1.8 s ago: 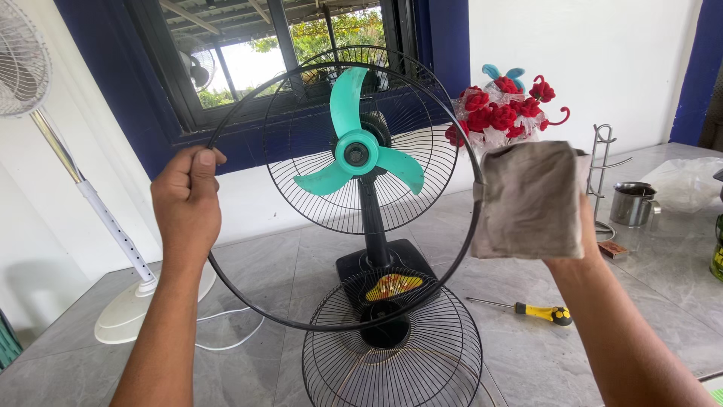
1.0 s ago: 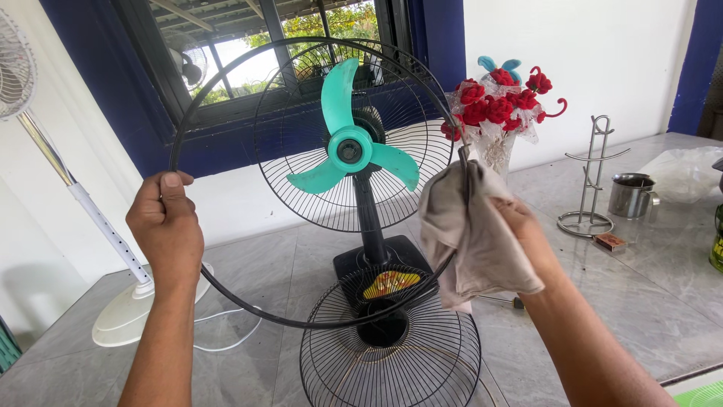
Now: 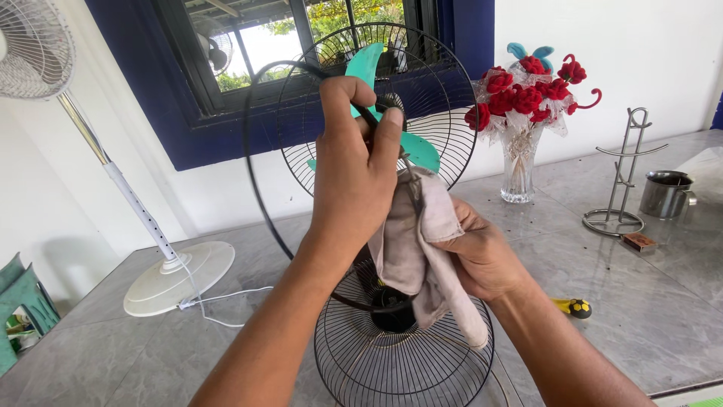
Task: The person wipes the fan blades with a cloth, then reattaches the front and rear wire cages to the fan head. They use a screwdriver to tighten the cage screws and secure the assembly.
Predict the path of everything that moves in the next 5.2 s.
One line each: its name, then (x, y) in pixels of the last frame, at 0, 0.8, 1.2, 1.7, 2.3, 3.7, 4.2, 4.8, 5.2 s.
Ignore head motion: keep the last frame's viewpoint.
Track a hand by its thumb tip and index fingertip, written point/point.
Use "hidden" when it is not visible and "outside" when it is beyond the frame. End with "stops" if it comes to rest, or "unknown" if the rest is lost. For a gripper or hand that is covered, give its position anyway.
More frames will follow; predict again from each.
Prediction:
black fan guard rim ring: (333, 187) (310, 175) (313, 170) (305, 174) (281, 185) (443, 107) (407, 73) (380, 127) (384, 136)
beige cleaning cloth: (424, 249) (402, 239) (390, 247) (387, 282) (541, 303) (543, 245) stops
left hand: (400, 110)/(372, 104) (338, 101)/(320, 98) (357, 114)/(338, 104) (224, 61)/(222, 62) (227, 58)/(235, 69) (360, 62)/(356, 25) (280, 101)/(296, 117) (288, 181)/(305, 186) (312, 197)/(317, 204)
right hand: (428, 227)/(409, 196) (415, 188)/(393, 191) (396, 196)/(380, 178) (389, 298)/(378, 286) (545, 268)/(538, 263) outside (510, 17)/outside (490, 90)/(483, 78) (481, 86)/(478, 74)

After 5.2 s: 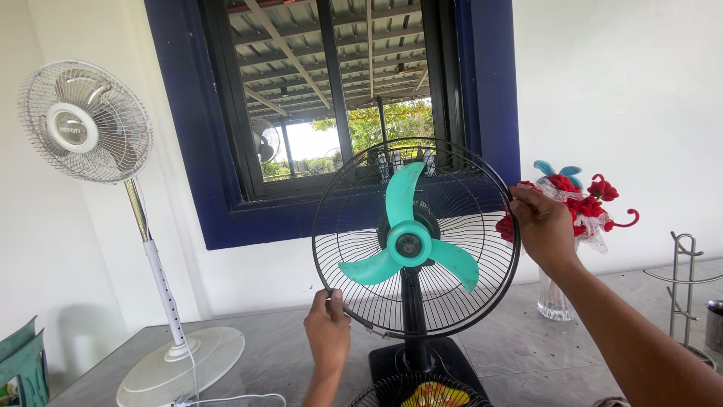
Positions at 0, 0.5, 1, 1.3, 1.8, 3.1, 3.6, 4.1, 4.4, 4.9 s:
black fan guard rim ring: (417, 239) (414, 241) (413, 241) (417, 240) (418, 236) (413, 237) (421, 249) (418, 260) (415, 249) (418, 242)
left hand: (339, 292)/(342, 298) (334, 289)/(331, 292) (329, 283)/(326, 278) (329, 283)/(329, 282) (328, 284)/(332, 285) (319, 242)/(318, 241) (318, 239)/(316, 236) (316, 234)/(315, 234) (318, 233)/(317, 233) (327, 230)/(325, 235)
right hand: (516, 202)/(512, 190) (510, 204)/(507, 191) (507, 204)/(504, 190) (509, 203)/(506, 190) (512, 201)/(507, 195) (510, 218)/(509, 212) (525, 196)/(515, 200) (518, 196)/(508, 199) (505, 204)/(503, 194) (507, 193)/(507, 184)

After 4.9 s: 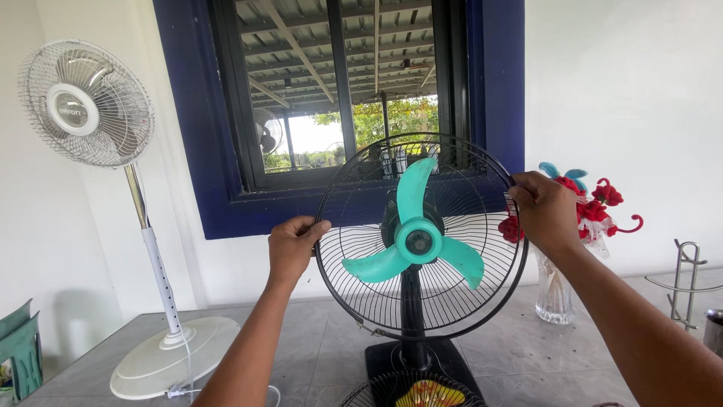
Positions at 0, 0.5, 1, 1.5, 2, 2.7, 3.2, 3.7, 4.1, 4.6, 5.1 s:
black fan guard rim ring: (421, 237) (420, 240) (420, 251) (418, 236) (418, 230) (417, 224) (417, 221) stops
left hand: (328, 223)/(326, 228) (327, 225)/(322, 231) (326, 241)/(323, 239) (327, 268)/(329, 269) (339, 293)/(340, 294) (348, 301)/(350, 302) (373, 312)/(375, 318) (370, 316)/(374, 315) (372, 315)/(374, 317) (384, 318)/(386, 318) (372, 316)/(368, 312)
right hand: (514, 190)/(514, 181) (511, 195)/(506, 192) (515, 207)/(512, 203) (518, 231)/(516, 231) (514, 256)/(511, 258) (493, 284)/(489, 286) (476, 301)/(478, 296) (473, 308)/(471, 305) (488, 378)/(488, 369) (491, 400)/(494, 392) outside

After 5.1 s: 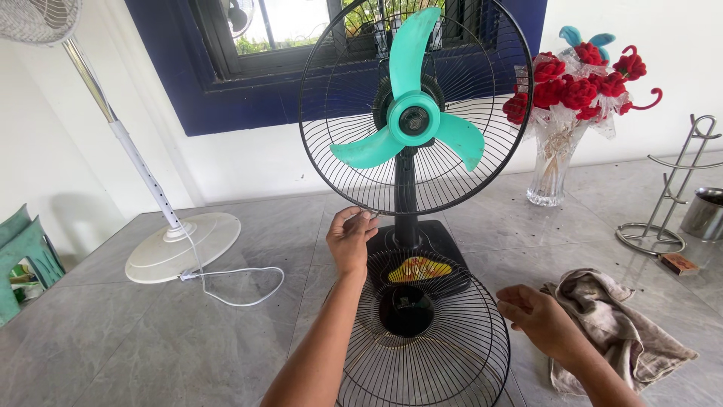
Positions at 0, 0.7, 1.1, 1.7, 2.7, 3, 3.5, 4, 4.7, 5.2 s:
black wire front fan cage: (413, 330) (413, 330) (413, 330) (413, 330) (414, 331) (400, 331) (418, 215) (456, 72) (462, 71) (485, 37)
left hand: (367, 213)/(363, 210) (368, 213)/(367, 212) (362, 213)/(365, 209) (367, 216)/(368, 211) (332, 297)/(323, 307) (311, 303)/(301, 309) (321, 249)/(245, 182) (355, 150)/(279, 92) (365, 157)/(294, 107) (367, 154)/(299, 111)
right hand: (497, 302)/(500, 298) (496, 302)/(499, 299) (500, 301)/(502, 298) (497, 304)/(500, 301) (498, 321)/(507, 321) (482, 328)/(496, 316) (517, 246)/(545, 180) (505, 136)/(546, 77) (501, 144)/(536, 93) (506, 140)/(535, 91)

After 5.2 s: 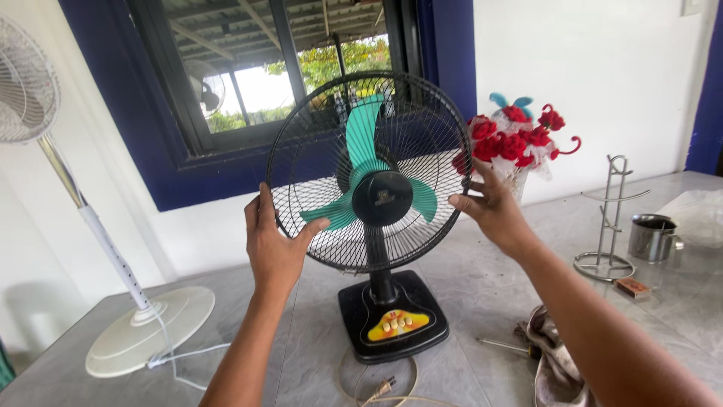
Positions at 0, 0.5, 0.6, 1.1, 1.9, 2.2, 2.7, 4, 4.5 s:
left hand: (329, 224)/(263, 190) (330, 228)/(265, 198) (329, 227)/(264, 198) (323, 222)/(263, 199) (311, 220)/(265, 200) (309, 217)/(268, 209) (294, 220)/(264, 206) (287, 216)/(293, 214) (292, 216)/(293, 207)
right hand: (450, 200)/(469, 157) (450, 200)/(470, 160) (448, 200)/(470, 161) (443, 195)/(469, 163) (443, 193)/(467, 161) (429, 225)/(466, 159) (427, 222)/(468, 158) (440, 211)/(452, 183) (444, 213)/(440, 210)

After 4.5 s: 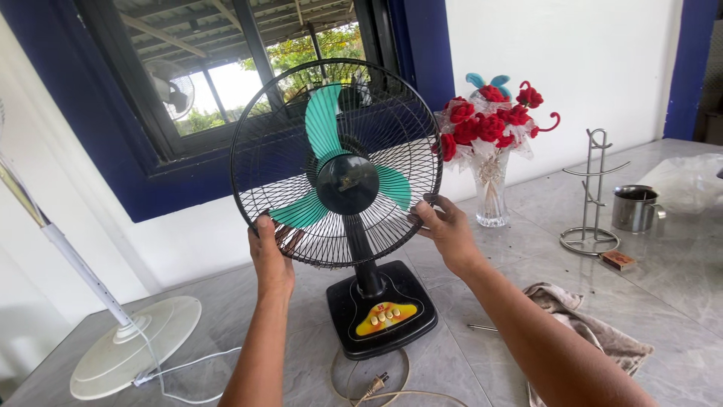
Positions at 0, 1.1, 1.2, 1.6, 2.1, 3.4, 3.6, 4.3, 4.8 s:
black wire front fan cage: (343, 176) (344, 175) (344, 175) (348, 174) (351, 171) (354, 171) (357, 175) (360, 170) (357, 165)
left hand: (263, 221)/(266, 210) (261, 229)/(262, 221) (263, 233)/(265, 221) (273, 246)/(267, 223) (268, 247)/(293, 222) (331, 265)/(315, 245) (331, 266)/(314, 238) (334, 267)/(321, 238) (328, 270)/(314, 240)
right hand: (421, 204)/(419, 200) (405, 219)/(418, 202) (406, 218)/(418, 203) (409, 216)/(422, 205) (411, 216)/(418, 205) (414, 215)/(424, 205) (417, 218)/(426, 207) (366, 259)/(367, 245) (361, 253)/(362, 236)

